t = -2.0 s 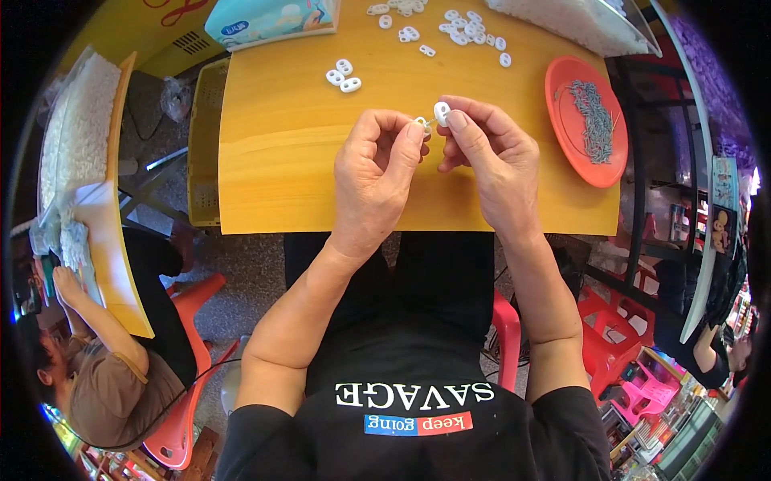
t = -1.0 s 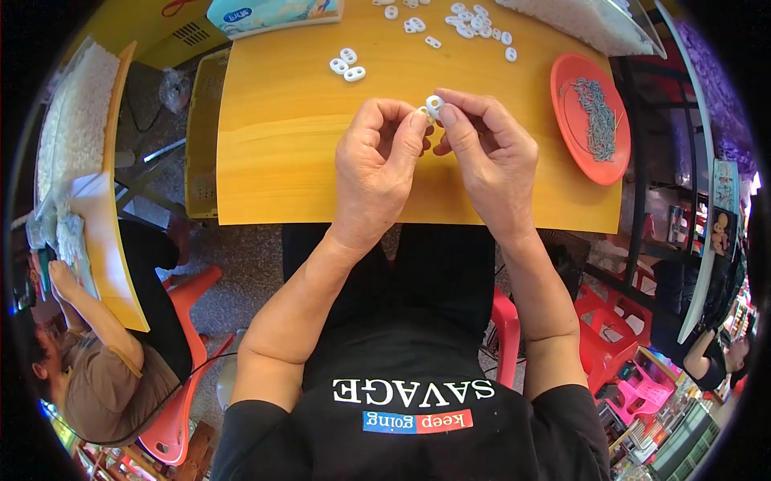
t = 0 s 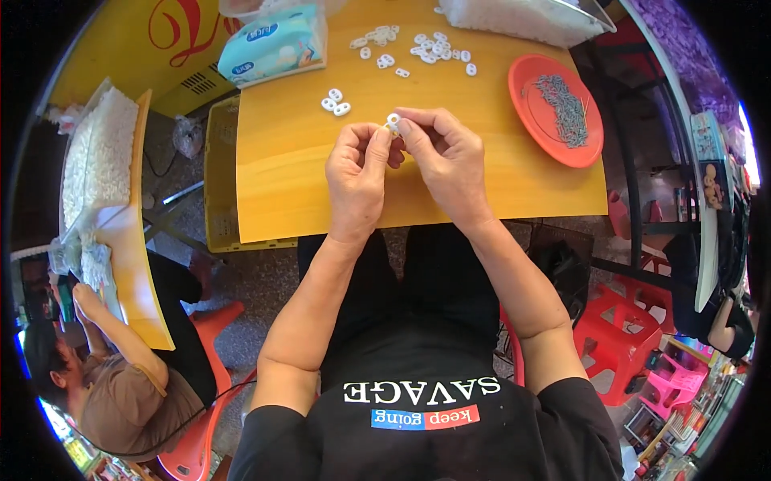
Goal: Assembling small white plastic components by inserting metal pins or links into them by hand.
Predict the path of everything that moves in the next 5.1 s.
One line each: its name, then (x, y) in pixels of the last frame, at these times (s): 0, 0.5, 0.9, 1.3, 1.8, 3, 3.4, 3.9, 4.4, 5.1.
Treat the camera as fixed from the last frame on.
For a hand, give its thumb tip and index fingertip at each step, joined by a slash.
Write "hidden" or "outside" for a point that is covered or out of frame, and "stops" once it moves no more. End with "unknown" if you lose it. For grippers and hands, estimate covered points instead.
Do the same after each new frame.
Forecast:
white oval two-hole plastic shell: (394, 121) (398, 122) (400, 126) (406, 135) (381, 157) hidden hidden hidden hidden hidden
small white plastic insert with metal pin: (388, 127) (394, 133) (398, 138) (404, 143) hidden hidden hidden hidden hidden hidden
small flat white plastic insert: (402, 72) (402, 72) (402, 72) (402, 72) (402, 72) (405, 80) (400, 120) (394, 124) (389, 128) (404, 130)
left hand: (385, 130)/(389, 135) (390, 131)/(391, 135) (397, 135)/(398, 141) (399, 142)/(403, 133) (388, 169)/(407, 144) (316, 141)/(299, 100) (389, 119)/(391, 113) (394, 129)/(395, 127) (385, 131)/(389, 130) (399, 145)/(399, 126)
right hand: (403, 127)/(398, 117) (411, 125)/(405, 117) (412, 129)/(407, 123) (421, 132)/(416, 109) (407, 154)/(413, 101) (412, 77)/(412, 74) (410, 115)/(404, 110) (401, 124)/(401, 110) (396, 128)/(401, 125) (418, 121)/(416, 136)

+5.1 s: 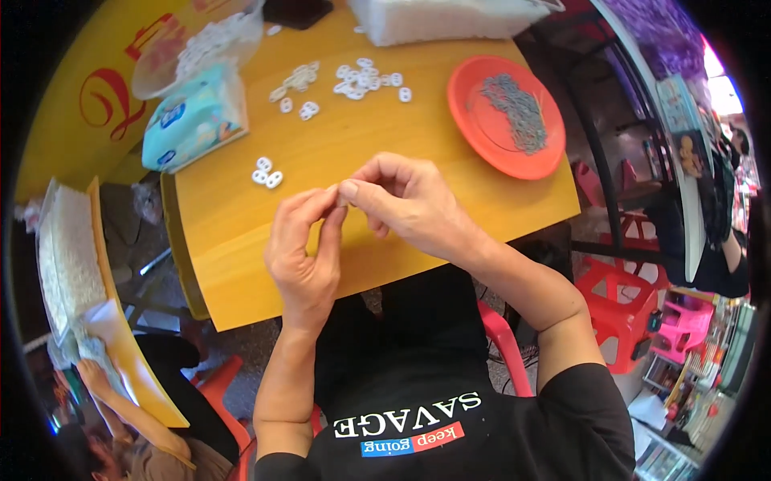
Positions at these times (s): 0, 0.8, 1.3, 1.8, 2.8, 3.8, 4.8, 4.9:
small flat white plastic insert: (341, 192) (373, 197) (375, 197) (377, 198) (349, 190) (347, 185) stops
left hand: (339, 209)/(334, 192) (358, 207)/(357, 192) (359, 208)/(358, 193) (361, 206)/(361, 194) (343, 189)/(345, 181) stops
right hand: (352, 184)/(355, 196) (476, 108)/(476, 100) (495, 100)/(495, 96) (481, 102)/(480, 97) (371, 182)/(367, 179) (368, 166)/(361, 141) (354, 179)/(349, 150) (354, 178)/(349, 150)

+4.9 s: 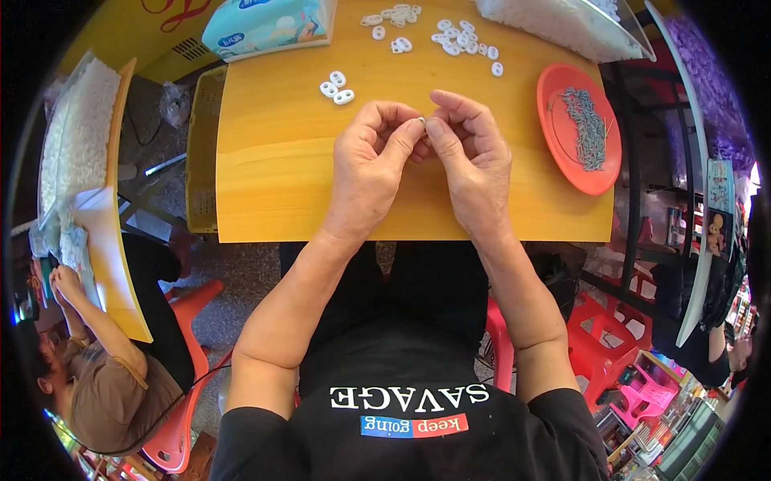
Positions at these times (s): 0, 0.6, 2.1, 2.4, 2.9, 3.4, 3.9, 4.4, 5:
small flat white plastic insert: (423, 120) (424, 122) (423, 124) (418, 121) (355, 133) (330, 131) (379, 115) (394, 119) (404, 129)
thin metal pin: hidden (431, 124) (429, 124) (422, 121) (367, 135) (340, 129) (388, 110) (406, 116) (412, 130)
white oval two-hole plastic shell: (337, 78) (337, 78) (337, 78) (337, 78) (337, 78) (365, 70) (425, 100) hidden hidden
left hand: (419, 122)/(418, 119) (423, 123)/(422, 118) (418, 127)/(418, 119) (412, 123)/(413, 116) (351, 138)/(352, 127) (323, 132)/(324, 125) (371, 115)/(372, 108) (390, 121)/(389, 112) (400, 132)/(401, 125)
right hand: (433, 122)/(436, 94) (442, 126)/(439, 106) (440, 126)/(445, 88) (424, 128)/(434, 89) (362, 66)/(356, 56) (372, 72)/(370, 66) (434, 105)/(425, 86) (450, 118)/(449, 105) (424, 132)/(420, 120)

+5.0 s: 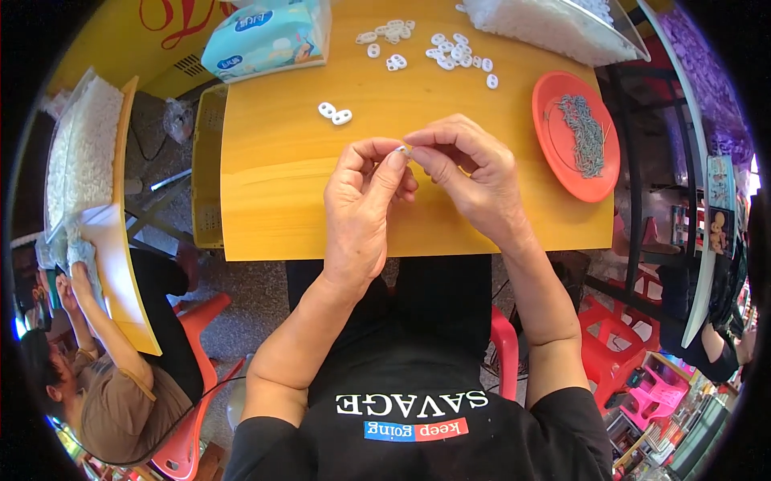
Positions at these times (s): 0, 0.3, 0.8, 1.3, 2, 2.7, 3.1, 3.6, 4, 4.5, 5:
small flat white plastic insert: (402, 150) (423, 164) (430, 163) (427, 152) (409, 145) (408, 146) (404, 148) (397, 140) (399, 141) (393, 140) (407, 159)
thin metal pin: (410, 150) (429, 166) (436, 164) (438, 153) (419, 144) (415, 147) hidden hidden hidden hidden hidden
white oval two-hole plastic shell: hidden hidden (448, 136) (448, 136) (441, 131) (426, 140) (412, 144) (418, 133) (409, 140) (398, 140) (413, 153)
left hand: (398, 154)/(399, 146) (420, 168)/(418, 161) (426, 166)/(424, 160) (424, 155)/(423, 147) (406, 147)/(403, 141) (406, 149)/(405, 141) (401, 152)/(400, 146) (392, 143)/(390, 136) (395, 144)/(392, 140) (388, 145)/(385, 142) (384, 152)/(408, 132)
right hand: (421, 153)/(417, 141) (437, 165)/(434, 138) (443, 166)/(446, 138) (475, 127)/(465, 107) (447, 135)/(439, 123) (436, 143)/(429, 127) (421, 150)/(416, 135) (426, 135)/(424, 119) (418, 143)/(414, 127) (409, 148)/(404, 133) (434, 151)/(428, 112)

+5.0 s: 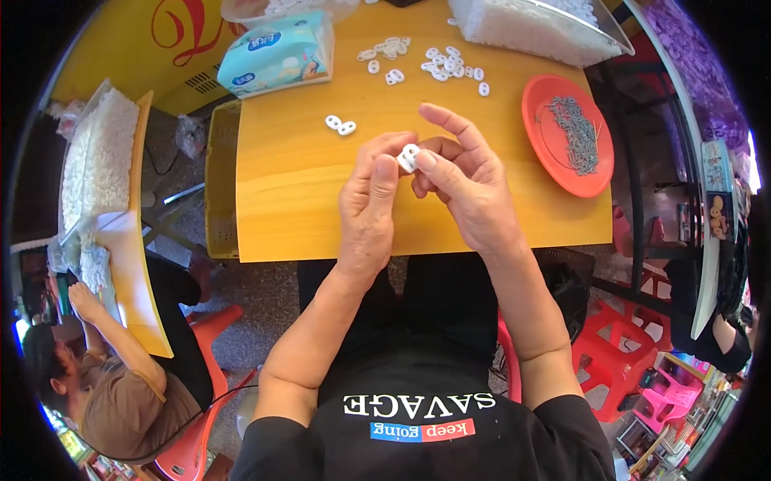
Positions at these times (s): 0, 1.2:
white oval two-hole plastic shell: (410, 156) (192, 162)
left hand: (383, 158)/(406, 140) (206, 159)/(194, 142)
right hand: (428, 153)/(423, 120) (379, 132)/(373, 116)

